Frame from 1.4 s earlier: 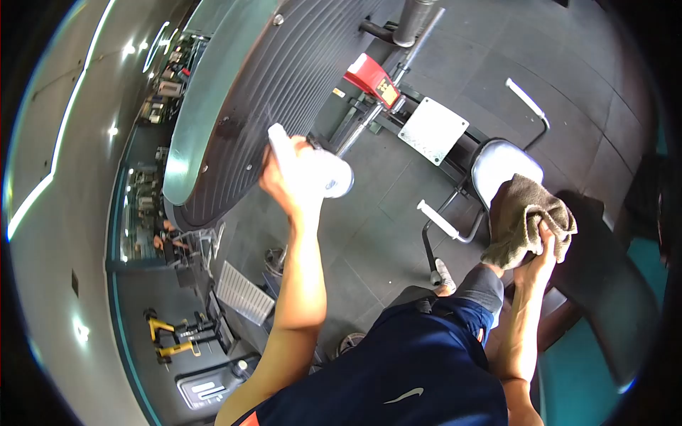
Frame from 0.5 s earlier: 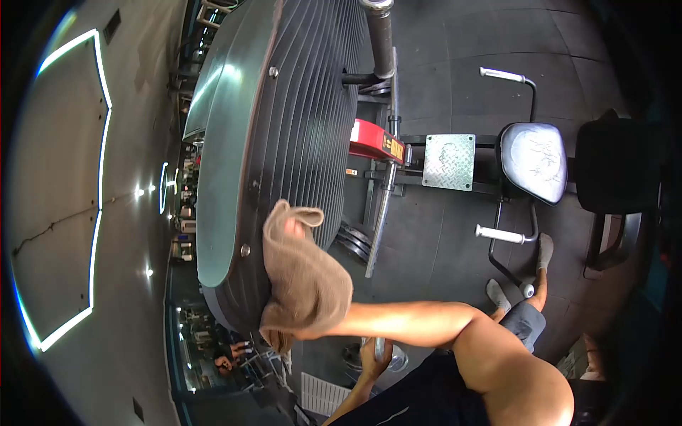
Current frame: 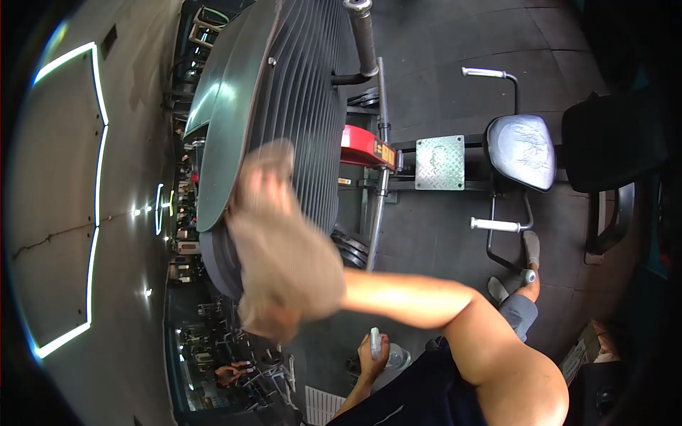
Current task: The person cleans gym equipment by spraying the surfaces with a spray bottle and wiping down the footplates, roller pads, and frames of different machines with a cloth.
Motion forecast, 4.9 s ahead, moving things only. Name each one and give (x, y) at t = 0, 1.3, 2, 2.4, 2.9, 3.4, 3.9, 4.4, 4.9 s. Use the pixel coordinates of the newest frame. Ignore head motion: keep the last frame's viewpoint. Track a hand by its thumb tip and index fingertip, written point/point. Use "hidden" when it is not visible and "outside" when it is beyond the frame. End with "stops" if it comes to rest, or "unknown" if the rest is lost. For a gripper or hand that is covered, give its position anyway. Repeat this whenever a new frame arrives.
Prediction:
clear spray bottle with white nozzle: (388, 355) (387, 353) (358, 270) (388, 352) (381, 360) (385, 373) (383, 371) (342, 344) (320, 326)
brown cloth: (283, 256) (322, 84) (326, 102) (333, 140) (334, 176) (344, 148) (345, 136) (332, 176) (324, 174)
left hand: (385, 338)/(385, 338) (381, 340)/(380, 340) (345, 251)/(343, 256) (381, 338)/(377, 338) (369, 348)/(367, 350) (374, 359)/(373, 361) (371, 358)/(371, 360) (338, 334)/(336, 333) (306, 308)/(304, 306)
right hand: (245, 235)/(251, 188) (303, 95)/(286, 104) (310, 93)/(298, 111) (320, 159)/(313, 159) (323, 180)/(314, 180) (336, 141)/(331, 141) (342, 139)/(325, 145) (330, 165)/(306, 164) (310, 174)/(297, 169)

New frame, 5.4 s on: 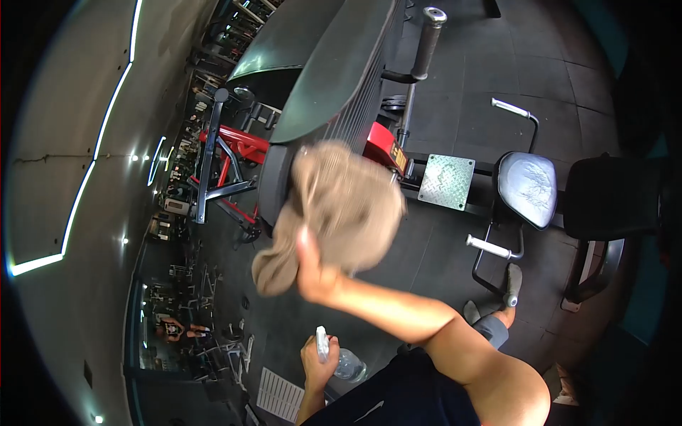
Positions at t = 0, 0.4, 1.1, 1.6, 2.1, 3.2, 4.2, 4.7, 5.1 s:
clear spray bottle with white nozzle: (341, 361) (352, 360) (355, 370) (392, 301) (427, 108) (395, 228) (379, 334) (370, 329) (419, 222)
brown cloth: (332, 213) (335, 242) (371, 136) (346, 138) (389, 96) (371, 122) (353, 75) (393, 3) (394, 17)
left hand: (335, 340)/(331, 340) (345, 340)/(341, 340) (350, 349)/(344, 351) (379, 285)/(378, 286) (416, 87)/(412, 89) (383, 209)/(377, 213) (373, 317)/(373, 312) (374, 320)/(376, 316) (416, 216)/(408, 211)
right hand: (298, 225)/(306, 194) (310, 227)/(306, 215) (370, 94)/(358, 93) (346, 68)/(338, 62) (387, 87)/(370, 88) (364, 106)/(366, 103) (350, 57)/(352, 42) outside (388, 6)/(376, 7)

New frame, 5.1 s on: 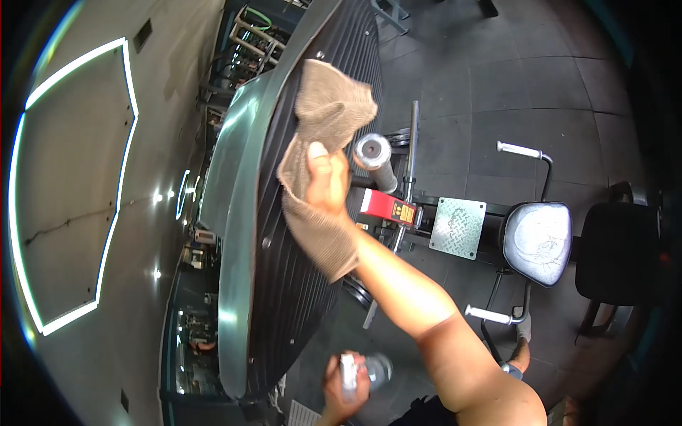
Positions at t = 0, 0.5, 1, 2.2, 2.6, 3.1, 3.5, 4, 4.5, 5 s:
clear spray bottle with white nozzle: (365, 372) (343, 288) (352, 370) (383, 318) (387, 232) (380, 319) (374, 420) (366, 425) outside (379, 414)
brown cloth: (323, 160) (352, 186) (305, 185) (399, 221) (461, 249) (412, 193) (341, 277) (346, 245) (344, 241) (340, 367)
left hand: (363, 367)/(358, 361) (319, 244)/(318, 241) (341, 356)/(339, 352) (374, 304)/(372, 301) (380, 209)/(374, 211) (376, 307)/(373, 307) (368, 408)/(367, 406) (360, 411)/(360, 412) (365, 414)/(363, 410) (381, 402)/(378, 398)
right hand: (308, 151)/(299, 145) (324, 181)/(338, 154) (282, 182)/(284, 151) (384, 218)/(386, 213) (450, 241)/(444, 217) (401, 191)/(403, 178) (330, 257)/(342, 241) (344, 220)/(351, 208) (332, 235)/(341, 223) (349, 343)/(340, 327)

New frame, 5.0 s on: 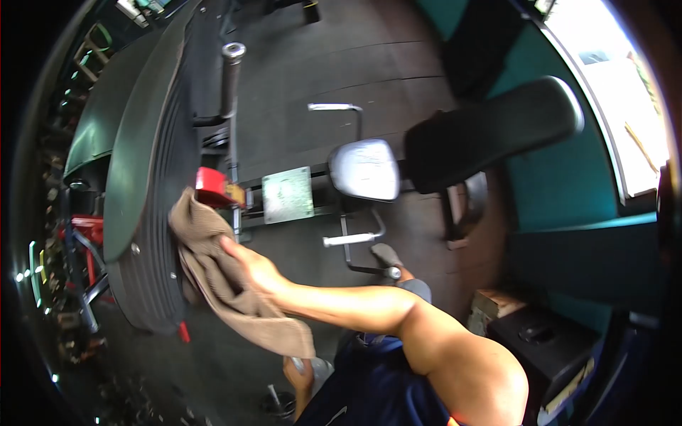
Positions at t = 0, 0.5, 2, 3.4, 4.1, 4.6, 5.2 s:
clear spray bottle with white nozzle: (313, 368) (352, 332) (392, 235) (336, 38) outside outside outside
brown cloth: (231, 279) (482, 293) (536, 81) outside (343, 9) outside outside
left hand: (305, 355)/(299, 353) (356, 319)/(351, 315) (388, 224)/(386, 223) (339, 29)/(329, 29) outside outside outside
right hand: (228, 229)/(213, 233) (498, 282)/(489, 271) (591, 87)/(581, 73) outside outside/(346, 4) outside outside/(251, 2)

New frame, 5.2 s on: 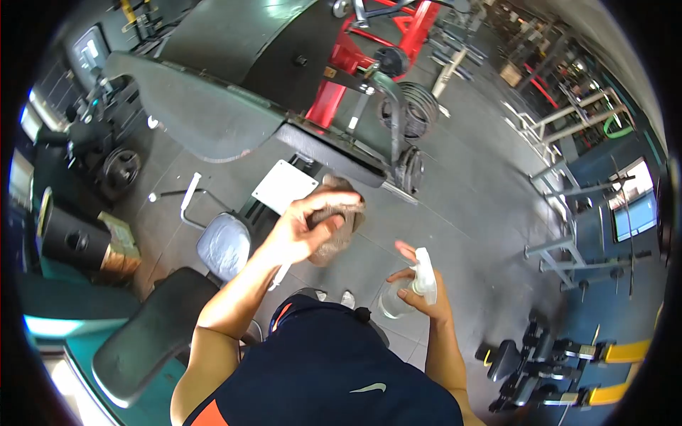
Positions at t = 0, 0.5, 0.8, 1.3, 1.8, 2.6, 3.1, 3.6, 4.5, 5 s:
clear spray bottle with white nozzle: (405, 292) (364, 279) (280, 279) (247, 242) (245, 169) (309, 212) (415, 277) (451, 303) (428, 300) (346, 280)
brown cloth: (335, 219) (306, 279) (273, 259) (228, 209) (227, 123) (237, 122) (265, 127) (284, 114) (268, 161) (278, 235)
left hand: (337, 223)/(357, 201) (277, 245)/(266, 221) (244, 239)/(280, 239) (207, 209)/(221, 193) (199, 123)/(216, 108) (204, 115)/(225, 100) (260, 113)/(243, 103) (263, 98)/(258, 93) (272, 122)/(264, 117) (284, 206)/(277, 186)
right hand: (398, 294)/(404, 246) (352, 290)/(334, 268) (278, 285)/(263, 266) (247, 215)/(252, 188) (239, 151)/(240, 138) (315, 195)/(318, 183) (445, 260)/(452, 244) (482, 283)/(485, 280) (453, 277)/(460, 272) (358, 249)/(352, 233)

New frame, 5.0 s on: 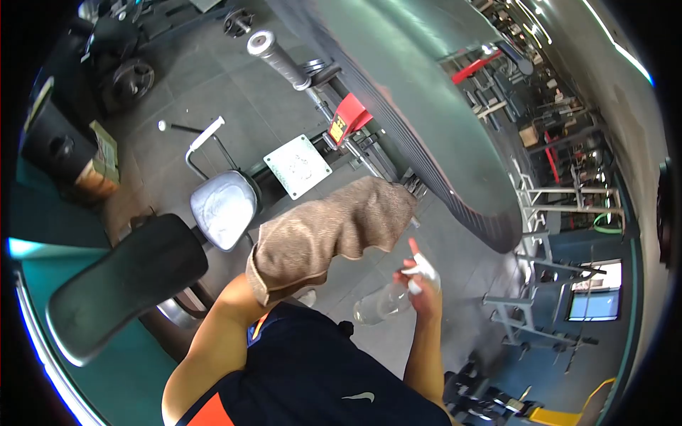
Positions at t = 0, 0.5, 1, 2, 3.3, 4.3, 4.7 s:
clear spray bottle with white nozzle: (390, 297) (354, 264) (349, 215) (342, 143) (398, 313) (413, 311) (425, 308)
brown cloth: (328, 231) (262, 268) (276, 220) (305, 95) (361, 103) (377, 125) (431, 187)
left hand: (348, 205)/(343, 180) (249, 262)/(250, 240) (292, 230)/(290, 206) (330, 68)/(333, 65) (355, 91)/(364, 91) (380, 111)/(360, 109) (441, 178)/(414, 162)
right hand: (414, 273)/(407, 255) (361, 235)/(348, 225) (257, 277)/(241, 261) (337, 121)/(342, 119) (410, 300)/(414, 298) (437, 298)/(440, 297) (446, 292)/(449, 290)

